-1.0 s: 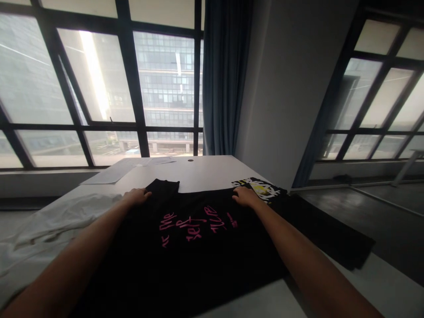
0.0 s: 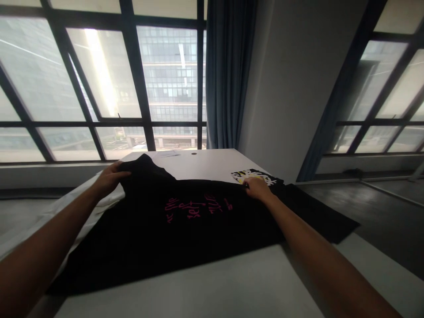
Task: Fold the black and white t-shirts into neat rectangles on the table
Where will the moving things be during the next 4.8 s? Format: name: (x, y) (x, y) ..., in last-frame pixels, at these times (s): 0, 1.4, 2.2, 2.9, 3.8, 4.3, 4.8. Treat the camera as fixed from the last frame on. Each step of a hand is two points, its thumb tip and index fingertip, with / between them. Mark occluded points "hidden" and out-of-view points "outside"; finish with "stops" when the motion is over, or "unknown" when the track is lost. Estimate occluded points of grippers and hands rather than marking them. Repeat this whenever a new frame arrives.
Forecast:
black t-shirt with pink lettering: (182, 223) (181, 236) (188, 239) (192, 227) (215, 206) (210, 221) (214, 236)
left hand: (134, 175)/(132, 169) (133, 224)/(132, 234) (136, 206)/(129, 202) (139, 175)/(139, 173) (196, 212)/(202, 210) (180, 226)/(186, 221) (201, 271)/(204, 267)
right hand: (245, 189)/(243, 186) (262, 196)/(254, 193) (257, 200)/(263, 194) (264, 197)/(263, 195) (267, 212)/(266, 213) (249, 218)/(250, 209) (249, 247)/(255, 236)

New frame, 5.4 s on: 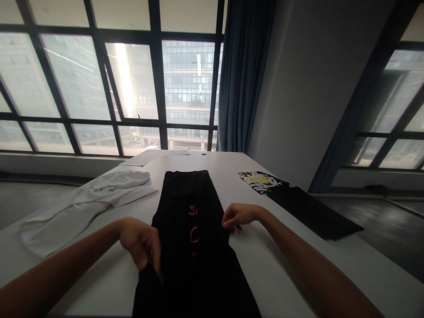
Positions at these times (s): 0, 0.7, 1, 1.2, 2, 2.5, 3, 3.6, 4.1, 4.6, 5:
black t-shirt with pink lettering: (192, 237) (190, 216) (195, 205) (196, 204) (193, 217) stops
left hand: (139, 268)/(159, 277) (172, 180)/(173, 178) (178, 165)/(178, 163) (181, 167)/(175, 163) (178, 217)/(182, 203) (187, 271)/(197, 242) (193, 268)/(199, 261) (189, 280)/(191, 278) (180, 291)/(189, 273) (162, 272)/(177, 259) (151, 258)/(158, 247)
right hand: (223, 227)/(224, 229) (204, 181)/(204, 177) (210, 167)/(210, 164) (208, 171)/(212, 167) (206, 207)/(209, 198) (209, 214)/(210, 204) (213, 234)/(200, 230) (205, 254)/(204, 249) (202, 259)/(198, 255) (212, 251)/(200, 238) (237, 242)/(221, 226)

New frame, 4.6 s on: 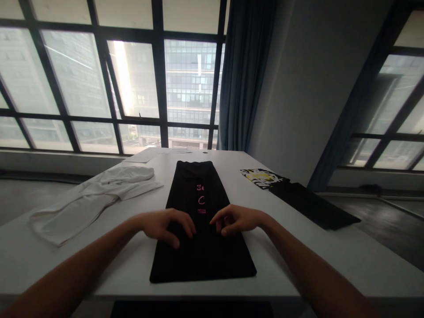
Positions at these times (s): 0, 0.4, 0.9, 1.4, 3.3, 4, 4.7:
black t-shirt with pink lettering: (199, 208) (199, 208) (201, 216) (198, 193) (197, 202) (193, 199) (193, 199)
left hand: (179, 252)/(191, 242) (163, 243)/(169, 235) (162, 239)/(165, 237) (171, 198)/(168, 194) (161, 196)/(169, 197) (188, 203)/(190, 192) (188, 189)/(185, 183)
right hand: (222, 236)/(209, 226) (244, 230)/(227, 216) (244, 231)/(237, 230) (223, 196)/(225, 193) (233, 185)/(228, 189) (207, 197)/(208, 186) (195, 189)/(200, 183)

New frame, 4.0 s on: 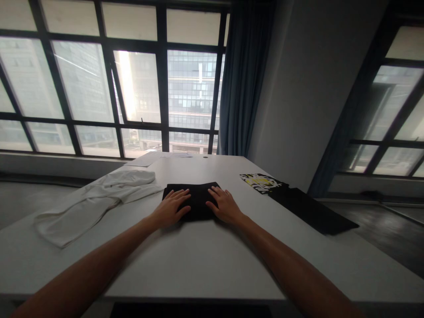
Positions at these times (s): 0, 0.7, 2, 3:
black t-shirt with pink lettering: (193, 201) (193, 201) (195, 200) (256, 175)
left hand: (189, 207)/(191, 196) (189, 194)/(185, 188) (186, 211)/(187, 199) (183, 206)/(184, 203)
right hand: (207, 202)/(208, 190) (196, 194)/(200, 188) (209, 187)/(211, 196) (248, 186)/(257, 183)

